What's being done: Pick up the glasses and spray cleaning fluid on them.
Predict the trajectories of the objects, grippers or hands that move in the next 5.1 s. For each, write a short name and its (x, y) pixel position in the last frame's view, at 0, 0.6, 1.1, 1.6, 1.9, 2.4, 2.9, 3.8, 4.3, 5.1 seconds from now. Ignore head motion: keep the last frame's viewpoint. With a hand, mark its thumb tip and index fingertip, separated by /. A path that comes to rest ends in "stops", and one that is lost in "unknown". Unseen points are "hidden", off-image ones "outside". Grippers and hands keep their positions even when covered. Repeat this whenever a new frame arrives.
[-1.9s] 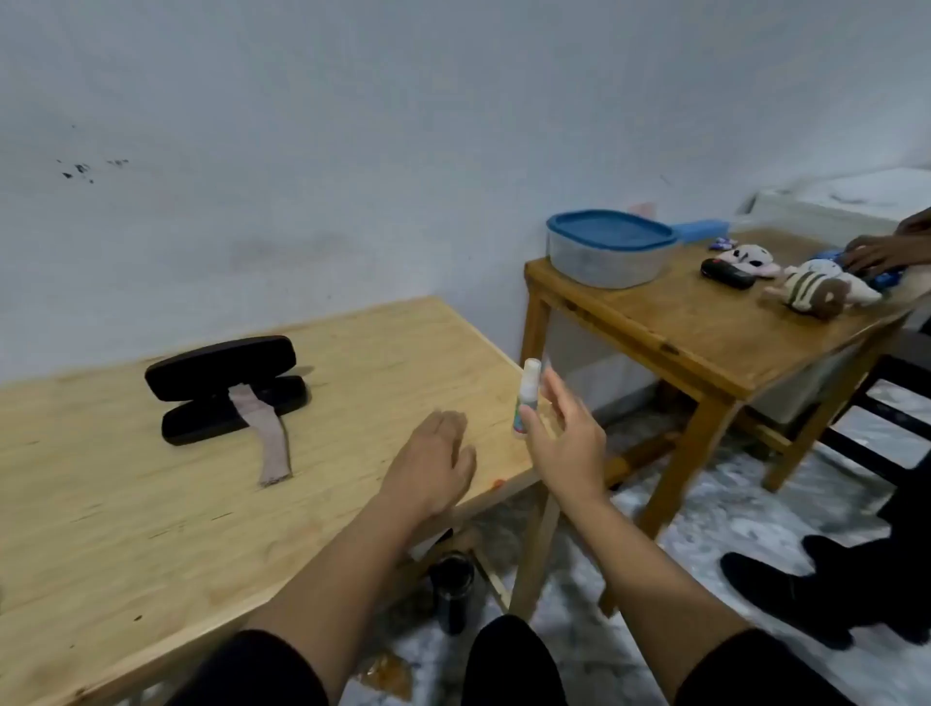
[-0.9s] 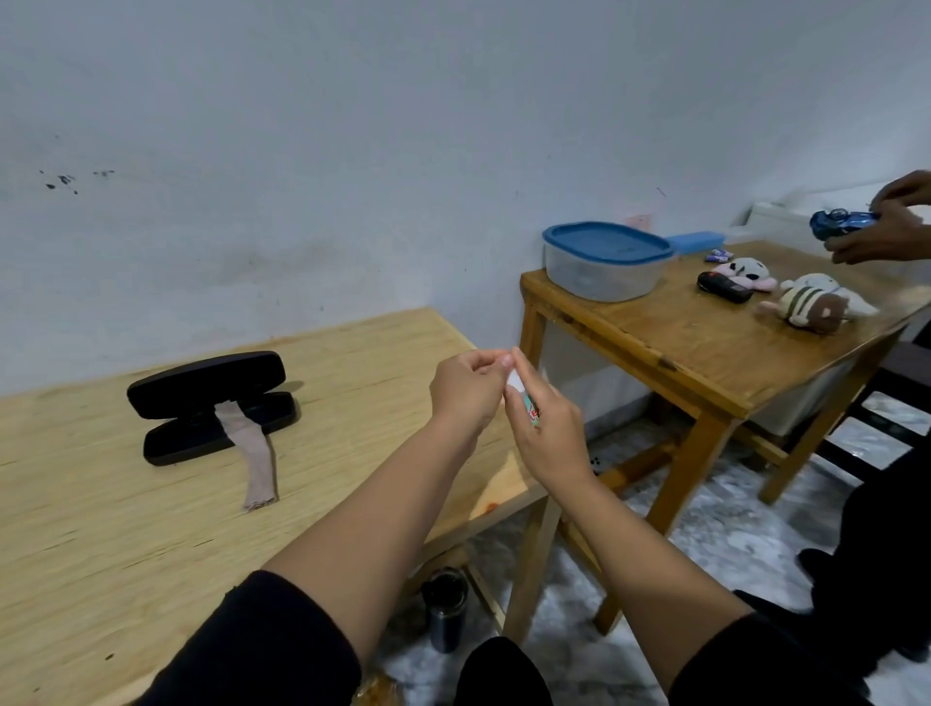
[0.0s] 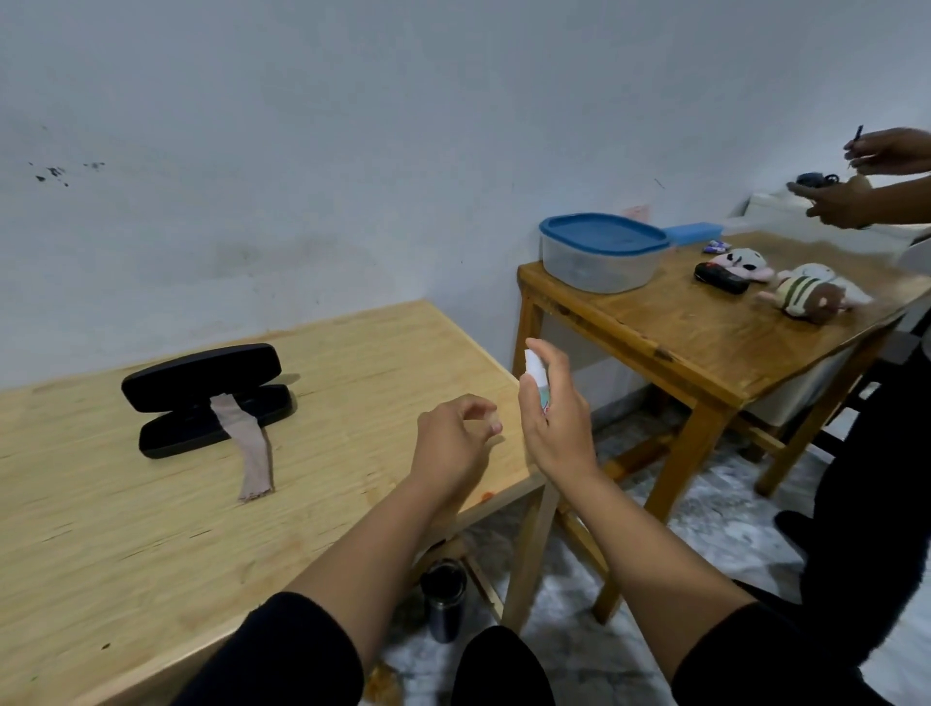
small spray bottle with colorful label: (540, 381) (527, 376) (429, 334) (165, 356) outside outside outside outside outside outside
left hand: (500, 418)/(498, 407) (487, 417)/(475, 395) (319, 343)/(296, 330) outside outside outside outside outside outside outside
right hand: (524, 374)/(526, 340) (509, 366)/(511, 338) (414, 328)/(412, 297) (136, 353)/(124, 315) outside outside outside outside outside outside

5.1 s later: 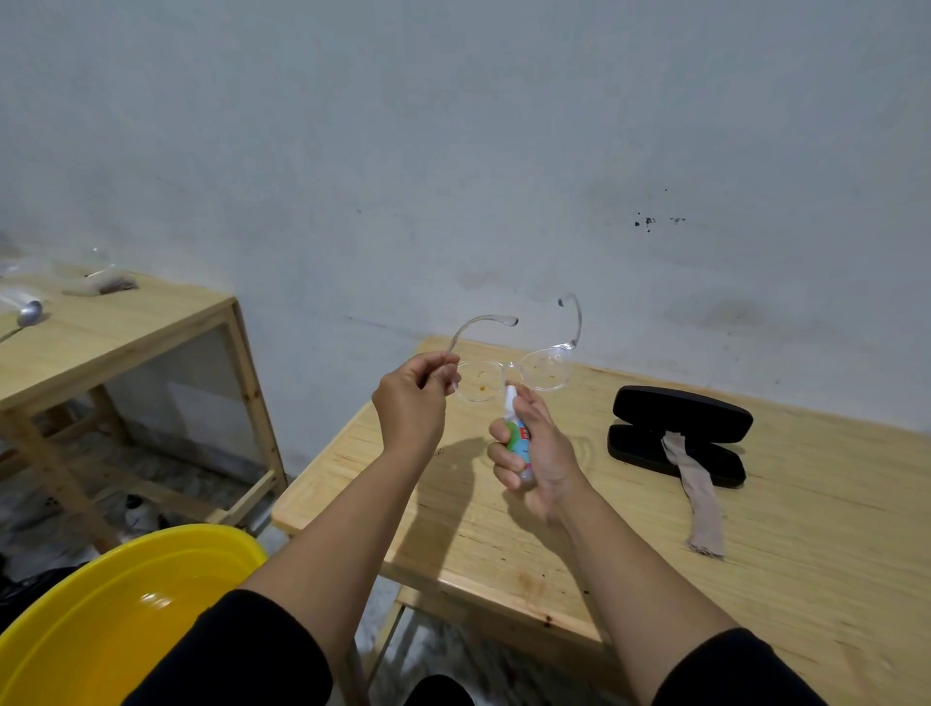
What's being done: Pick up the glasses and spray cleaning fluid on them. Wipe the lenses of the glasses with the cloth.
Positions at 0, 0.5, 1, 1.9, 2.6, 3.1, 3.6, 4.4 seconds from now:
small spray bottle with colorful label: (518, 434) (525, 429) (732, 433) outside outside stops
clear-framed glasses: (508, 368) (505, 360) (583, 371) (851, 468) (832, 433) (627, 379) (551, 387) (594, 409)
pale pink cleaning cloth: (698, 491) (698, 491) (698, 491) (698, 491) (698, 491) (698, 491) (697, 513) (710, 526)
left hand: (444, 365)/(456, 358) (438, 359)/(451, 350) (523, 365)/(538, 357) (787, 440)/(804, 432) (770, 414)/(790, 405) (567, 367)/(581, 360) (500, 375)/(508, 367) (544, 394)/(550, 388)
right hand: (511, 398)/(504, 387) (517, 394)/(513, 385) (720, 429)/(724, 391) outside outside (778, 473)/(794, 441) (671, 456)/(657, 443) (695, 521)/(691, 484)

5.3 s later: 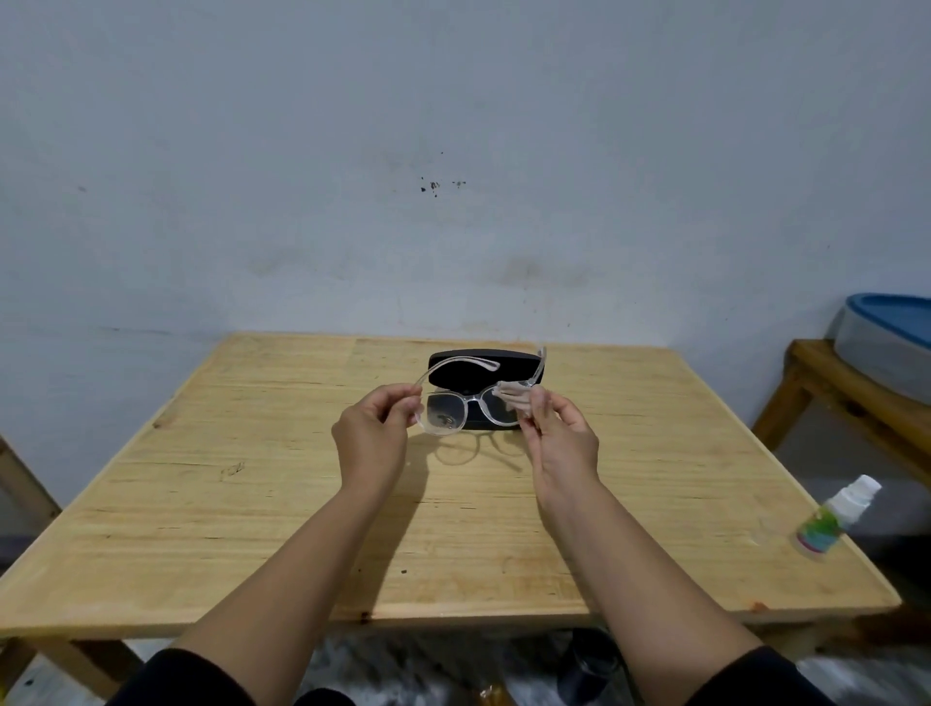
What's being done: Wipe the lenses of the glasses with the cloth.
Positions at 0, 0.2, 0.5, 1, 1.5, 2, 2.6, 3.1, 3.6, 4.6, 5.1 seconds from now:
clear-framed glasses: (473, 400) (479, 402) (482, 401) (481, 389) (490, 385) (475, 393) (503, 384) (488, 390) (476, 389) (483, 393) (499, 391)
pale pink cleaning cloth: (515, 396) (512, 399) (516, 403) (518, 393) (517, 389) (492, 416) (527, 375) (499, 409) (514, 407) (498, 431) (526, 391)
left hand: (413, 396)/(422, 386) (422, 401)/(430, 389) (423, 395)/(431, 385) (416, 378)/(426, 372) (430, 374)/(440, 371) (412, 374)/(426, 371) (438, 389)/(453, 384) (423, 374)/(438, 371) (412, 373)/(426, 373) (419, 374)/(432, 369) (434, 388)/(448, 384)
right hand: (529, 393)/(528, 397) (526, 393)/(529, 398) (529, 388)/(539, 394) (535, 382)/(537, 382) (533, 378)/(531, 369) (504, 411)/(495, 408) (551, 369)/(548, 363) (513, 401)/(504, 399) (538, 394)/(530, 391) (513, 415)/(500, 419) (554, 384)/(544, 380)

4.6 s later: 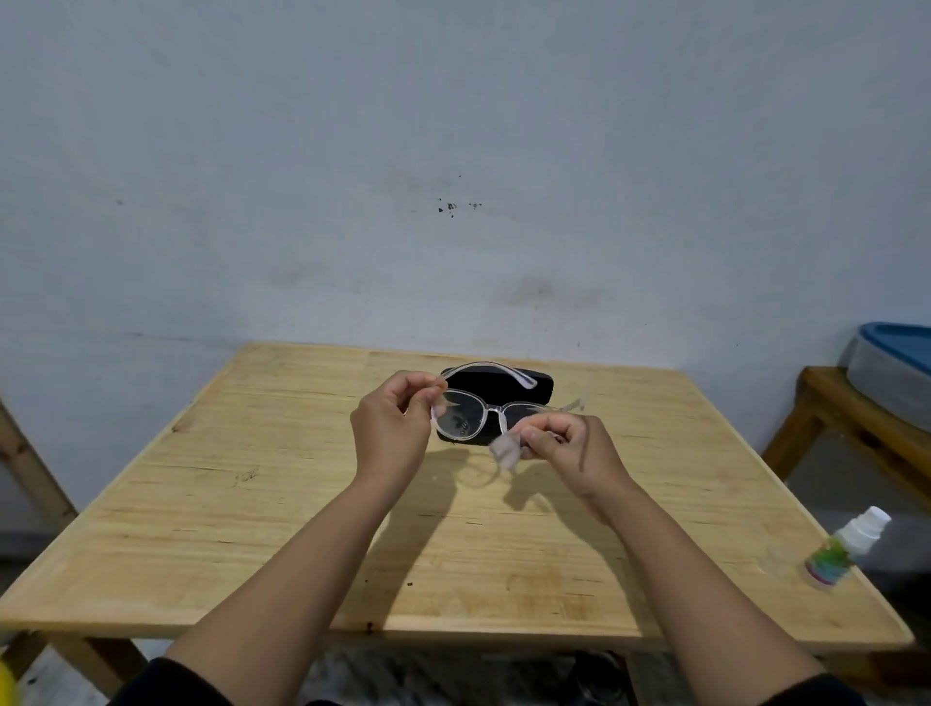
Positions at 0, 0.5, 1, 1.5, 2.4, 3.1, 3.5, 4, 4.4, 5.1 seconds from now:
clear-framed glasses: (493, 410) (508, 408) (511, 405) (486, 382) (518, 392) (525, 394) (519, 401) (496, 391) (517, 388) (507, 397)
pale pink cleaning cloth: (506, 448) (535, 410) (528, 421) (533, 427) (473, 406) (485, 401) (467, 415) (474, 434) (484, 411) (477, 431)
left hand: (431, 389)/(444, 385) (445, 403)/(459, 400) (449, 400)/(459, 393) (426, 392)/(435, 386) (464, 404)/(469, 398) (463, 417)/(472, 414) (457, 414)/(464, 409) (443, 407)/(450, 403) (462, 415)/(467, 410) (447, 408)/(454, 404)
right hand: (522, 432)/(509, 436) (563, 404)/(553, 399) (534, 415)/(523, 413) (538, 428)/(532, 423) (475, 408)/(467, 395) (502, 404)/(496, 395) (464, 414)/(458, 413) (490, 412)/(479, 412) (493, 402)/(490, 385) (478, 423)/(467, 413)

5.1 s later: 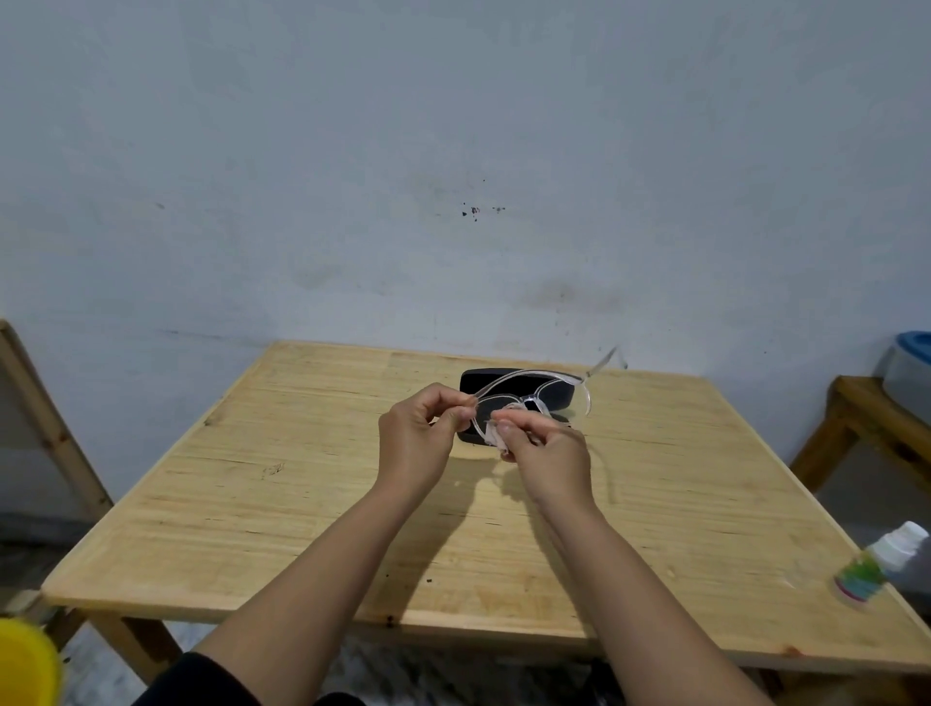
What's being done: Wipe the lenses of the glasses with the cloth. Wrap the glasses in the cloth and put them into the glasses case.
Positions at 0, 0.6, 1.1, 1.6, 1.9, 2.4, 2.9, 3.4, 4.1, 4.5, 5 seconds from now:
clear-framed glasses: (528, 399) (546, 400) (508, 397) (336, 401) (296, 439) (299, 441) stops
pale pink cleaning cloth: (498, 432) (502, 416) (475, 431) (465, 455) (442, 466) (438, 466) (463, 455) (487, 464) (516, 457) (525, 437) (536, 458)
left hand: (469, 408)/(476, 405) (485, 416)/(494, 413) (442, 406)/(448, 402) (242, 425)/(246, 412) (201, 461)/(218, 449) (220, 470)/(237, 447) (461, 463)/(457, 440) (465, 432)/(479, 429) (524, 412)/(518, 395) (522, 385)/(527, 385) (538, 385)/(540, 391)
right hand: (499, 424)/(488, 414) (500, 408)/(500, 399) (476, 433)/(468, 429) (466, 449)/(460, 449) (445, 458)/(440, 455) (440, 461)/(433, 459) (476, 449)/(467, 435) (504, 460)/(497, 471) (516, 421)/(520, 418) (535, 398)/(540, 400) (540, 400)/(556, 403)

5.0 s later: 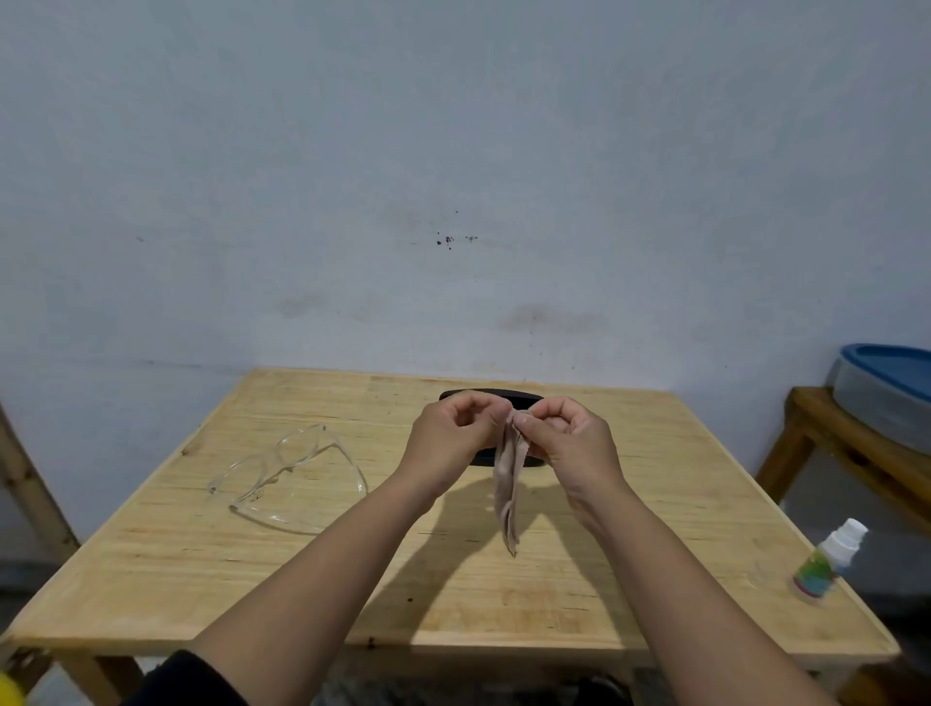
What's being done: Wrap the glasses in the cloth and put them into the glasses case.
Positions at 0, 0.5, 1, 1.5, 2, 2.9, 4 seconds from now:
pale pink cleaning cloth: (509, 473) (512, 456) (524, 458) (519, 428) (516, 530) (505, 535) (502, 549)
left hand: (509, 404)/(512, 409) (491, 420)/(479, 401) (466, 415)/(469, 397) (479, 405)/(474, 394) (482, 601)/(472, 575) (478, 492)/(472, 494) (331, 505)/(337, 488)
right hand: (511, 418)/(527, 420) (537, 420)/(551, 405) (578, 411)/(581, 403) (583, 425)/(589, 413) (582, 578)/(570, 575) (543, 504)/(536, 485) (438, 480)/(424, 473)

